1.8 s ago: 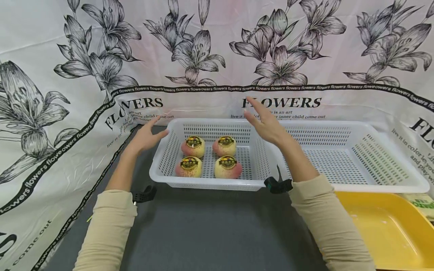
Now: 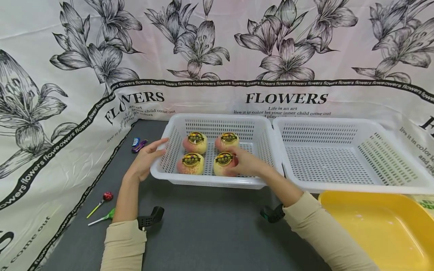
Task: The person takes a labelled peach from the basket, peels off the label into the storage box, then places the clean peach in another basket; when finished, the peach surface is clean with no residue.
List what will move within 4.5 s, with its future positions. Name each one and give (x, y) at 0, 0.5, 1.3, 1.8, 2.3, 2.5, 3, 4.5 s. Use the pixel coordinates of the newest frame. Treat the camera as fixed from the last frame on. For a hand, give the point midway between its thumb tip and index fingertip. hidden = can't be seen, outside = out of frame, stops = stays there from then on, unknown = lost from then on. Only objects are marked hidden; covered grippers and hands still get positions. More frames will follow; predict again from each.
yellow-pink peach: (226, 164) (228, 164) (234, 170) (238, 210) stops
round black-and-gold label: (224, 159) (227, 158) (248, 167) (243, 203) stops
left hand: (171, 144) (171, 144) (171, 144) (171, 143) (170, 143) (169, 142) (158, 127) (243, 205)
right hand: (227, 159) (230, 159) (243, 168) (243, 206) stops

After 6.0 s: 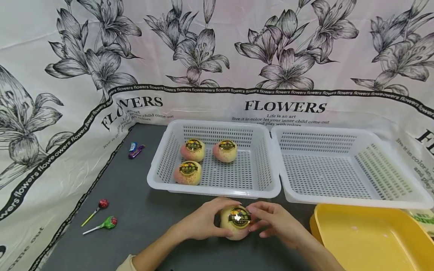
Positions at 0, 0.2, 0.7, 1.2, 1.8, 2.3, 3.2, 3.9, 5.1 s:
round black-and-gold label: (239, 217) (240, 217) (240, 218) (242, 218) (260, 212) (338, 219) (332, 228) stops
right hand: (251, 209) (249, 209) (249, 214) (252, 215) (272, 209) (345, 217) (338, 221) (328, 213) (240, 212)

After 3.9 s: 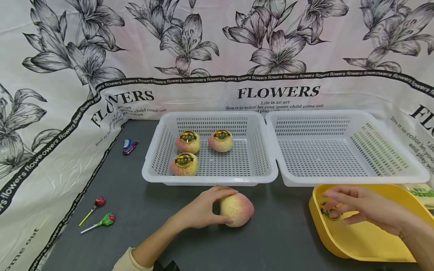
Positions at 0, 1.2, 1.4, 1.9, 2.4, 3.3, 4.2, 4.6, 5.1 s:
yellow-pink peach: (237, 210) (235, 210) (235, 210) (237, 210) (236, 210) (264, 194) (296, 139) (293, 143) (295, 145)
left hand: (238, 205) (238, 204) (237, 202) (214, 175) (152, 142) (161, 147) stops
right hand: (327, 195) (239, 201) (239, 201) (239, 201) (239, 202) (271, 180) (296, 132) (294, 135) (299, 134)

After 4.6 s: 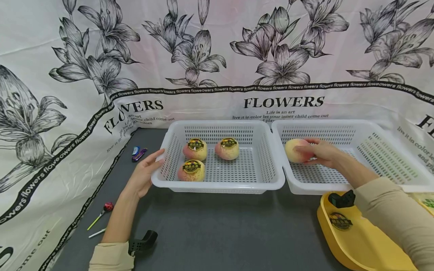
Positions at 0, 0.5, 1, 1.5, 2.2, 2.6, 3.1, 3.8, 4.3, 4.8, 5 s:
yellow-pink peach: (191, 172) (191, 172) (191, 172) (191, 172) (191, 172) (191, 172) (191, 171) (192, 160) (216, 178) (239, 225) (245, 231)
round black-and-gold label: (191, 166) (191, 166) (191, 166) (191, 166) (191, 166) (191, 166) (190, 165) (195, 154) (224, 170) (246, 217) (251, 224)
right hand: (300, 143) (305, 142) (321, 137) (302, 124) (224, 148) (204, 159) (192, 167) (197, 156) (222, 172) (245, 216) (250, 223)

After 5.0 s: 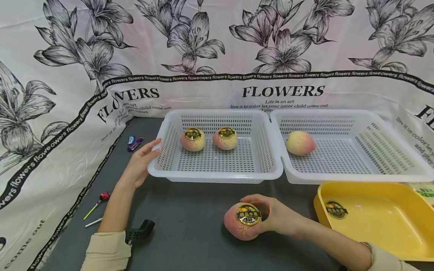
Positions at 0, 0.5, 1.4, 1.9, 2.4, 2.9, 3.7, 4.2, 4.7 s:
round black-and-gold label: (249, 215) (250, 217) (251, 219) (251, 221) (252, 220) (258, 207) (343, 209) (349, 232) (348, 234)
left hand: (165, 143) (149, 125) (251, 214) (251, 220) stops
right hand: (248, 213) (248, 216) (251, 215) (265, 205) (260, 214) (268, 202) (354, 207) (354, 228) (358, 229)

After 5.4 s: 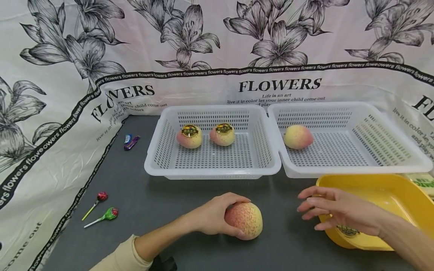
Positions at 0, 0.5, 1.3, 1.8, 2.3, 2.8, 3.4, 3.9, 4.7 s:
yellow-pink peach: (243, 221) (243, 221) (243, 220) (243, 220) (244, 220) (258, 201) (311, 146) (305, 155) (303, 154)
left hand: (250, 216) (248, 216) (210, 156) (156, 141) (163, 147) stops
right hand: (308, 198) (256, 200) (247, 206) (248, 206) (249, 207) (265, 187) (319, 137) (310, 144) (307, 142)

